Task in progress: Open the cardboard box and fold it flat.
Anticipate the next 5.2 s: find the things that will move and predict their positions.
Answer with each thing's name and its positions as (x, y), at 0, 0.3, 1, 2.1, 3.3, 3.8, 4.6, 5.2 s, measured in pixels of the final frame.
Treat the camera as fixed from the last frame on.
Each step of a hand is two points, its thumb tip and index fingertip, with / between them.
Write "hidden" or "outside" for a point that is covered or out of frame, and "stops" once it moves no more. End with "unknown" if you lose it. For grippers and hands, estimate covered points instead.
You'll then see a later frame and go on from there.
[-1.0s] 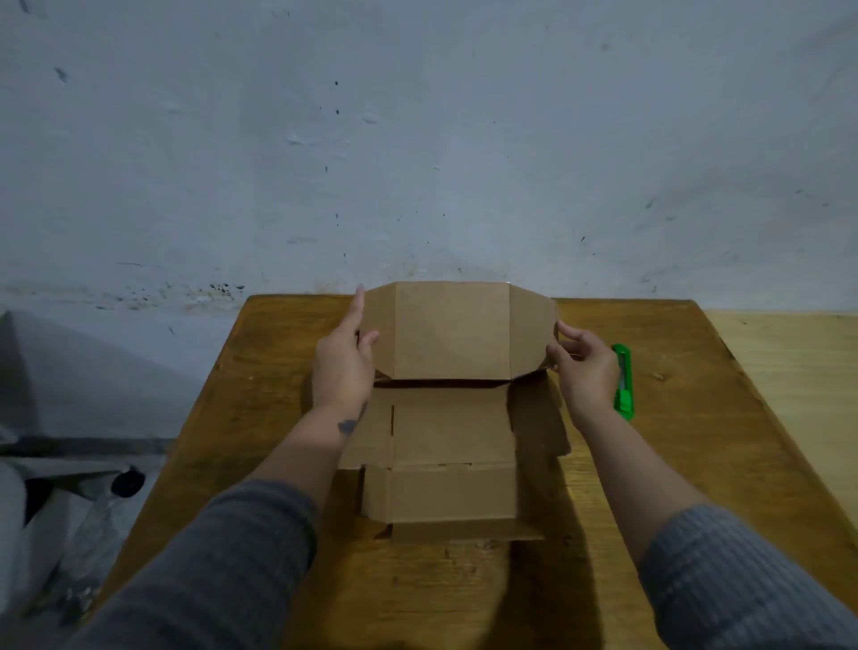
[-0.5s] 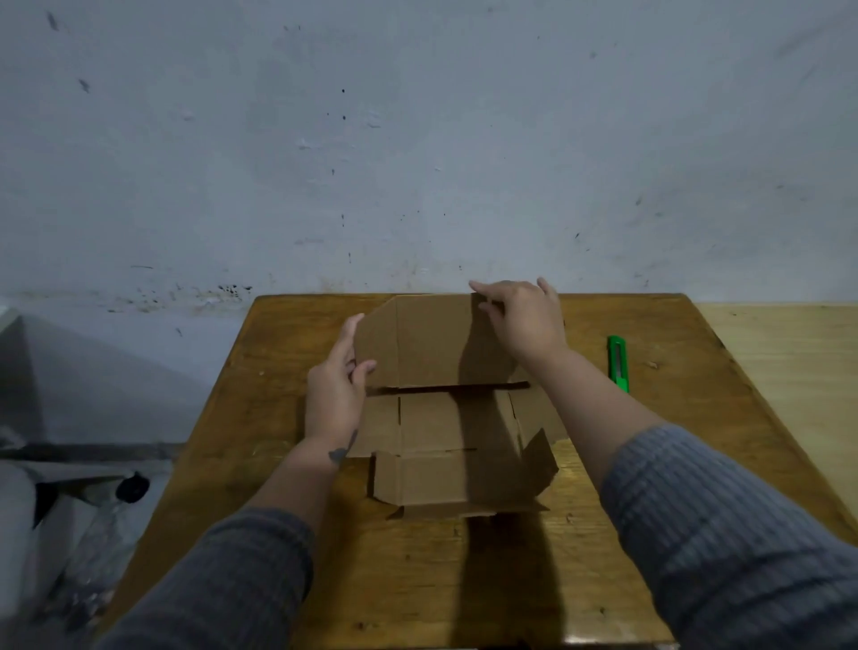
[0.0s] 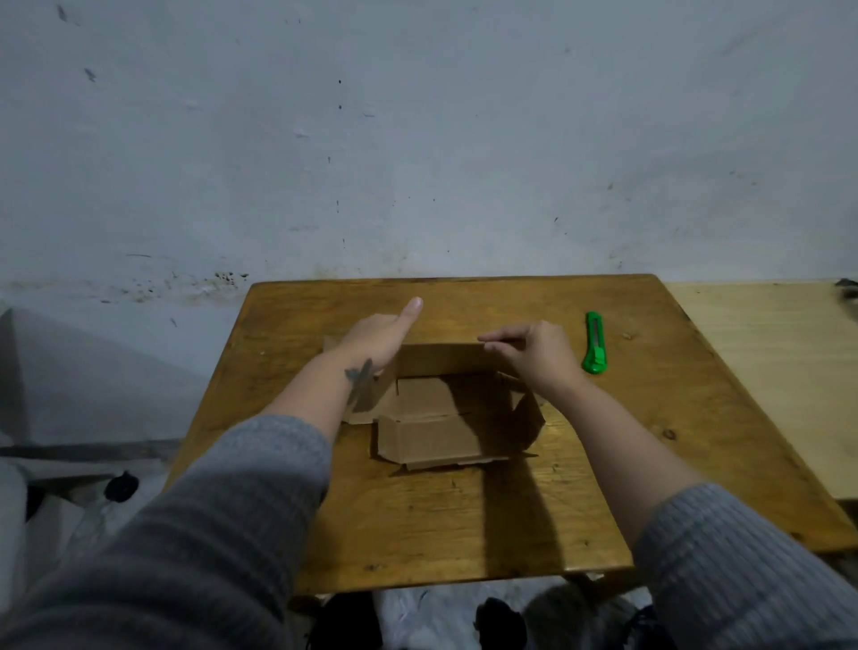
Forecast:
brown cardboard box: (445, 402) (444, 400) (449, 420) (451, 407) (433, 409) (422, 409) (417, 416) (426, 413)
left hand: (421, 298)/(416, 319) (459, 369)/(430, 370) (439, 436)/(426, 394) (451, 426)/(434, 388) (444, 428)/(433, 392) (444, 430)/(433, 394) (399, 469)/(364, 428) (354, 416)/(339, 403)
right hand: (488, 344)/(478, 336) (494, 364)/(497, 360) (506, 429)/(508, 391) (515, 426)/(540, 384) (518, 404)/(518, 380) (503, 434)/(480, 400) (499, 436)/(478, 401) (495, 437)/(478, 402)

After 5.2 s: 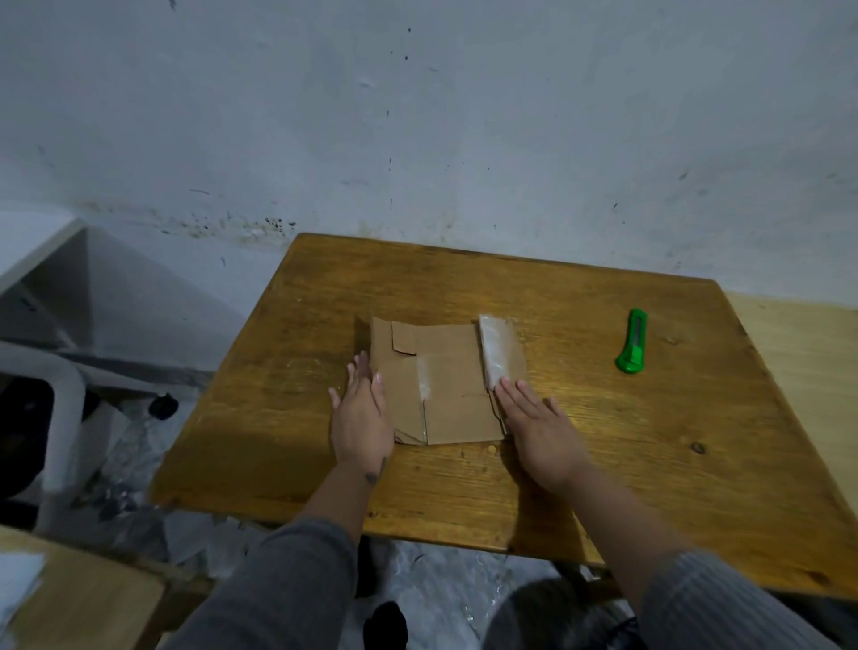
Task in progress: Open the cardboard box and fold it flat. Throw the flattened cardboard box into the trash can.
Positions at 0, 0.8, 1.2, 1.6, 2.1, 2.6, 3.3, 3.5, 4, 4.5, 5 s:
brown cardboard box: (445, 381) (472, 374) (472, 374) (473, 378) (469, 372) (469, 373) (464, 369) (464, 373) (573, 492) outside outside
left hand: (376, 370)/(364, 357) (483, 378)/(462, 345) (493, 392)/(467, 351) (473, 373)/(465, 341) (469, 361)/(460, 328) (467, 360)/(460, 329) (462, 357)/(432, 328) (464, 365)/(437, 329) (575, 492)/(541, 433) outside outside
right hand: (511, 416)/(499, 379) (509, 413)/(501, 377) (505, 415)/(499, 347) (503, 414)/(486, 357) (480, 363)/(480, 330) (485, 363)/(479, 333) (491, 355)/(490, 328) (488, 364)/(487, 330) (602, 479)/(600, 423) outside outside

